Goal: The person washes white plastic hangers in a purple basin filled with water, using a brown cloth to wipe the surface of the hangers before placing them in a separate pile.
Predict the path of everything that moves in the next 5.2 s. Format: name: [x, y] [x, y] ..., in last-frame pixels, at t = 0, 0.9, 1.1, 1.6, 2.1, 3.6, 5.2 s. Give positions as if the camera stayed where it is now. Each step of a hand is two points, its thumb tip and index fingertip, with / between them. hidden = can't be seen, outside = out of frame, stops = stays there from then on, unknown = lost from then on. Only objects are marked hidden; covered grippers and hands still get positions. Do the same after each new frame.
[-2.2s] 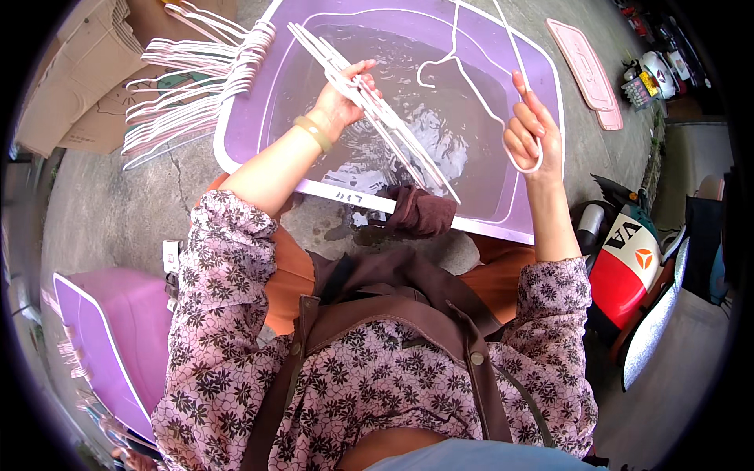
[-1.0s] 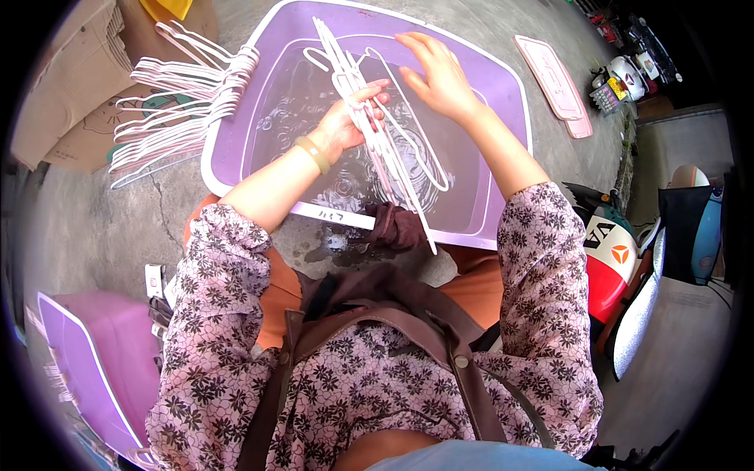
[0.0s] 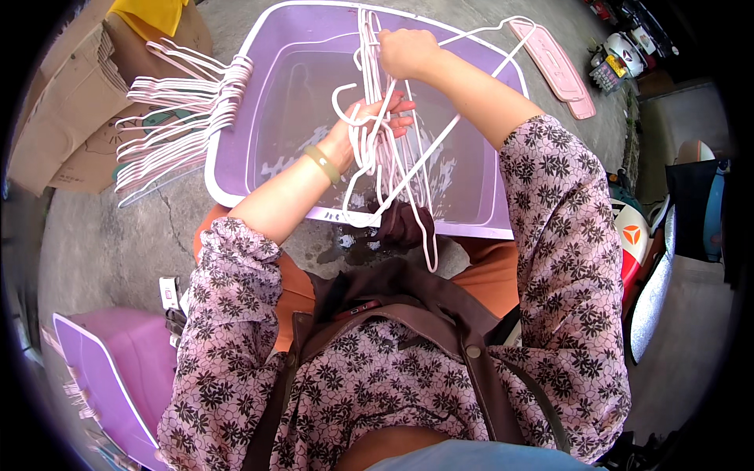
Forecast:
bunch of white plastic hangers: [379, 130] [362, 107] [360, 118] [367, 118] [358, 106] [307, 134] [319, 114]
white plastic hanger: [442, 112] [383, 106] [485, 66] hidden hidden hidden hidden
left hand: [395, 98]/[399, 98] [394, 94]/[384, 82] [372, 87]/[368, 79] [353, 70]/[362, 66] [342, 66]/[345, 63] [308, 119]/[309, 115] [338, 100]/[335, 104]
right hand: [386, 55]/[389, 48] [404, 38]/[416, 51] outside/[477, 9] [401, 102]/[394, 87] [423, 145]/[443, 97] [386, 153]/[381, 143] [473, 37]/[469, 43]

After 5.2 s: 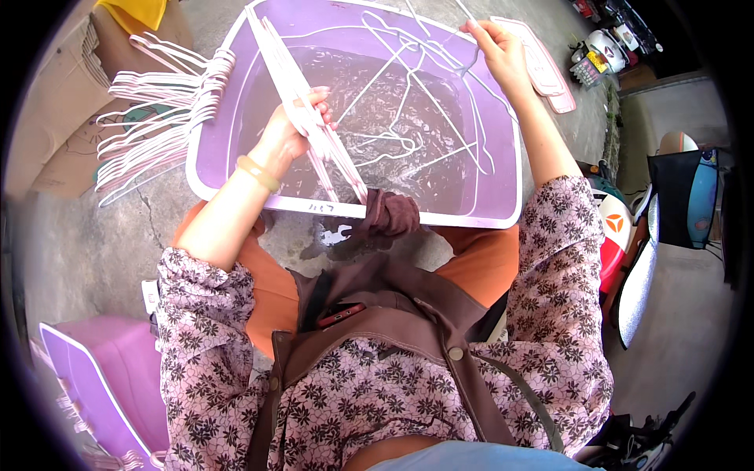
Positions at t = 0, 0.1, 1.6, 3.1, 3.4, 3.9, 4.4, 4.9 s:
bunch of white plastic hangers: [304, 106] [301, 106] [324, 110] [359, 86] [372, 96] [361, 119] [365, 113] [390, 108]
thin pale wire hanger: [454, 59] [439, 51] [455, 63] hidden hidden hidden hidden hidden
thin pale wire hanger: [406, 135] [398, 131] [461, 175] stops
left hand: [324, 91]/[321, 95] [325, 90]/[319, 96] [339, 77]/[343, 76] [351, 11]/[377, 18] [361, 14]/[391, 23] [362, 34]/[380, 48] [378, 22]/[383, 36] [361, 41]/[380, 48]
right hand: [464, 29]/[458, 34] [456, 33]/[452, 39] [457, 43]/[453, 30] [362, 28]/[370, 19] [378, 17]/outside [388, 21]/[386, 12] [407, 57]/[416, 52] outside/[403, 11]

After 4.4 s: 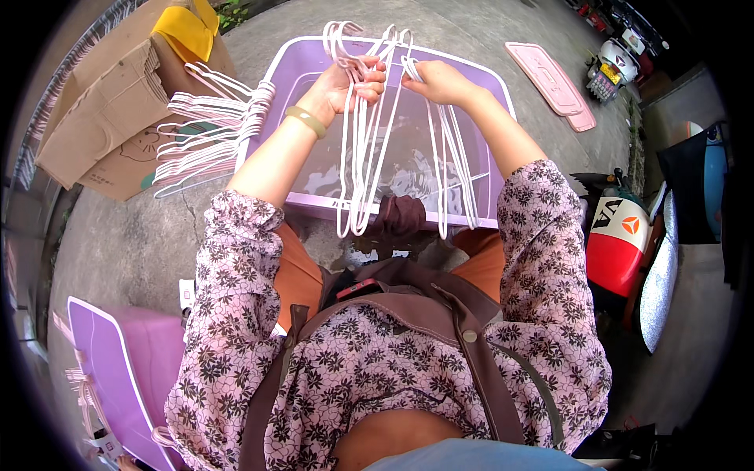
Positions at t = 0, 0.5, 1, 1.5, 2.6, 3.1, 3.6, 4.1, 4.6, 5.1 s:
bunch of white plastic hangers: [375, 130] [394, 124] [394, 115] [375, 105] [345, 122] [318, 162] [312, 145] [336, 134] [354, 128] [363, 115]
brown cloth: [399, 215] [399, 215] [399, 215] [391, 214] [387, 202] [383, 174] [380, 164] [387, 150] [388, 149] [386, 158]
left hand: [376, 58]/[380, 68] [370, 73]/[384, 78] [385, 57]/[404, 61] [365, 60]/[368, 38] [353, 100]/[353, 94] [314, 143]/[317, 140] [326, 124]/[335, 121] [340, 102]/[350, 100] [361, 89]/[373, 92] [378, 108]/[389, 112]
right hand: [405, 84]/[414, 79] [398, 36]/[393, 47] [398, 30]/[379, 40] [397, 215]/[406, 193] [382, 193]/[377, 182] [399, 155]/[400, 151] [358, 165]/[371, 133] [378, 149]/[395, 126] [378, 157]/[377, 150] [368, 142]/[369, 122]

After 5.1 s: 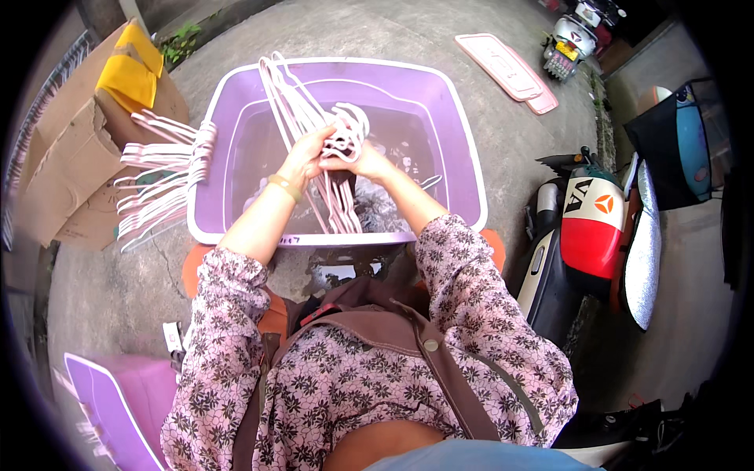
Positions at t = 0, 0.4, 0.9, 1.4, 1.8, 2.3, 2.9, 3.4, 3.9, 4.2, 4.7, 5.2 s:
bunch of white plastic hangers: [318, 135] [330, 135] [306, 133] [321, 132] [304, 134] [307, 135] [314, 125] [309, 147] [320, 143] [337, 149] [364, 150] [377, 159]
brown cloth: [342, 183] [343, 155] [354, 159] [344, 179] [361, 203] [355, 200] [360, 180] [361, 183] [378, 181] [344, 205] [357, 212] [333, 169]
left hand: [332, 126]/[345, 128] [334, 120]/[346, 123] [299, 96]/[314, 101] [307, 91]/[325, 96] [287, 86]/[301, 87] [281, 74]/[296, 74] [331, 106]/[343, 116] [345, 126]/[343, 129] [328, 134]/[316, 148] [347, 152]/[336, 166] [375, 171]/[362, 190] [382, 189]/[388, 207]
right hand: [323, 165]/[323, 144] [328, 167]/[342, 130] [343, 171]/[361, 137] [341, 166]/[348, 134] [361, 217]/[356, 185] [352, 213]/[345, 178] [352, 165]/[365, 131] [351, 173]/[370, 131] [408, 142]/[384, 139] [344, 161]/[344, 142] [351, 178]/[341, 179] [361, 162]/[350, 167]

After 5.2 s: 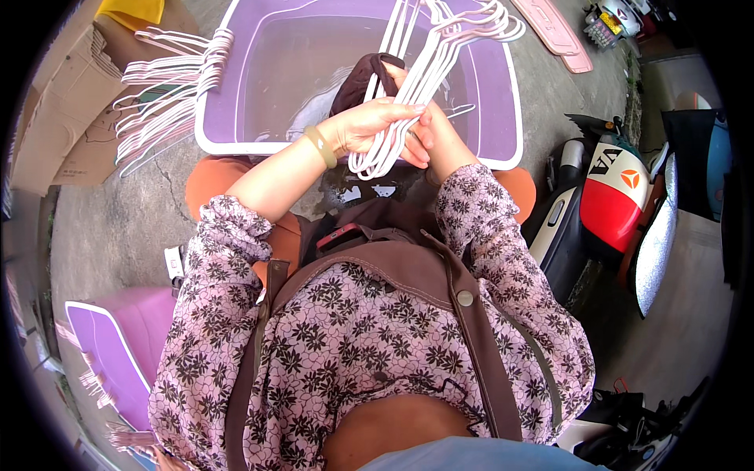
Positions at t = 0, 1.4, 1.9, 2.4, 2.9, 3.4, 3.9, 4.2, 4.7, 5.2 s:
bunch of white plastic hangers: [418, 73] [444, 77] [431, 95] [393, 93] [425, 95] [417, 97] [408, 95] [413, 71] [428, 81] [434, 44]
brown cloth: [363, 82] [407, 77] [390, 85] [445, 67] [459, 78] [414, 81] [415, 92] [424, 74] [442, 16] outside
left hand: [419, 104]/[424, 123] [441, 117]/[438, 136] [433, 131]/[427, 151] [364, 120]/[357, 147] [407, 114]/[395, 143] [418, 113]/[412, 127] [397, 116]/[389, 137] [384, 109]/[368, 129] [377, 148]/[359, 157] [398, 10]/[400, 18]
right hand: [394, 78]/[382, 82] [435, 62]/[419, 61] [426, 44]/[416, 44] [448, 32]/[450, 23] [458, 47]/[459, 31] [427, 63]/[425, 44] [412, 57]/[415, 41] [436, 45]/[425, 41] [468, 4]/outside outside

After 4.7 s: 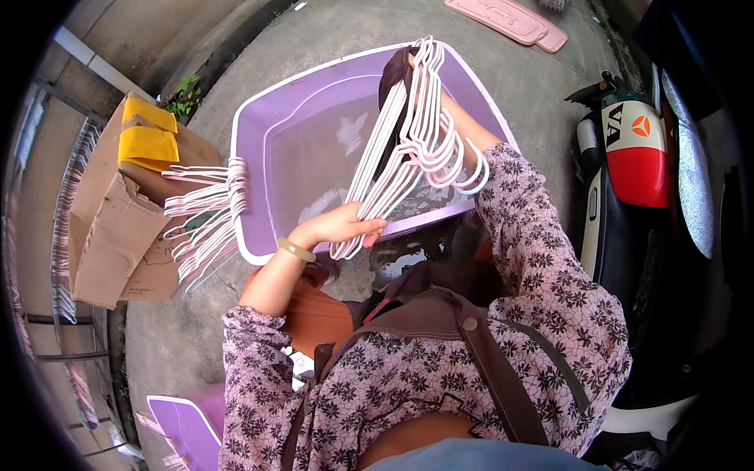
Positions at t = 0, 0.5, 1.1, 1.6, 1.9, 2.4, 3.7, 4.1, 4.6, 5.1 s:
bunch of white plastic hangers: [406, 147] [395, 113] [367, 157] [375, 173] [379, 186] [363, 187] [350, 197] [349, 202] [353, 196] [309, 184]
brown cloth: [396, 80] [371, 55] [393, 111] [363, 130] [353, 130] [365, 132] [409, 159] [422, 162] [413, 169] [428, 162]
left hand: [385, 224]/[374, 236] [349, 102]/[358, 104] [371, 123]/[389, 126] [377, 139]/[387, 133] [395, 161]/[404, 159] [382, 153]/[400, 153] [405, 171]/[416, 166] [413, 184]/[407, 181] [397, 186]/[401, 177] [305, 128]/[319, 126]
right hand: [410, 57]/[397, 60] [382, 33]/[379, 38] [390, 68]/[385, 90] [359, 135]/[356, 120] [341, 130]/[339, 120] [363, 100]/[353, 94] [405, 125]/[396, 115] [420, 120]/[411, 121] [435, 135]/[409, 133] [445, 98]/[432, 106]

